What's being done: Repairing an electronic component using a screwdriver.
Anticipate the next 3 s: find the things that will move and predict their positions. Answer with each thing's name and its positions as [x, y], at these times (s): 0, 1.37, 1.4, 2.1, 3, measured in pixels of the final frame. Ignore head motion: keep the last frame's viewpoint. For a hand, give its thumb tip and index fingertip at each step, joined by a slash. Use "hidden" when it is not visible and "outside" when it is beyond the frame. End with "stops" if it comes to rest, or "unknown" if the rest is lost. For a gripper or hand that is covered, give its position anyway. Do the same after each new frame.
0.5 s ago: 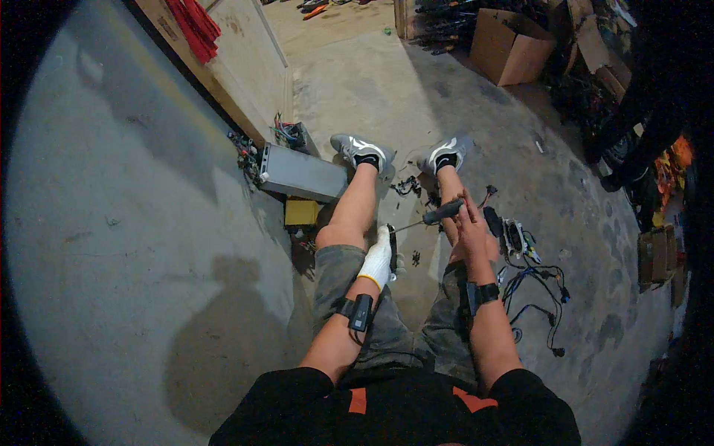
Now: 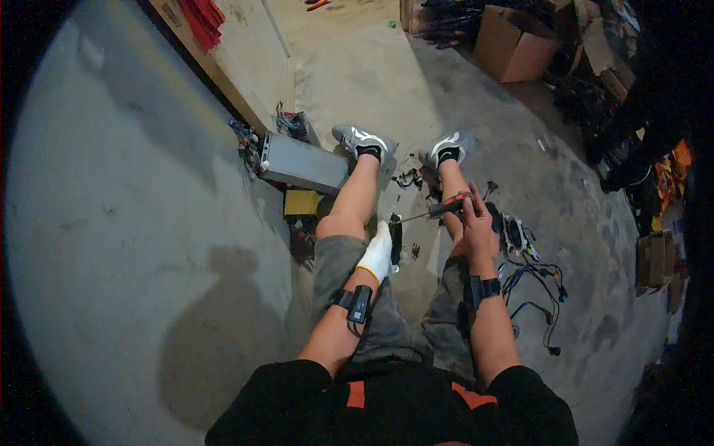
right hand: [467, 198]/[467, 184] [467, 198]/[465, 186] [466, 198]/[464, 187] [461, 200]/[460, 189] [457, 210]/[470, 189]

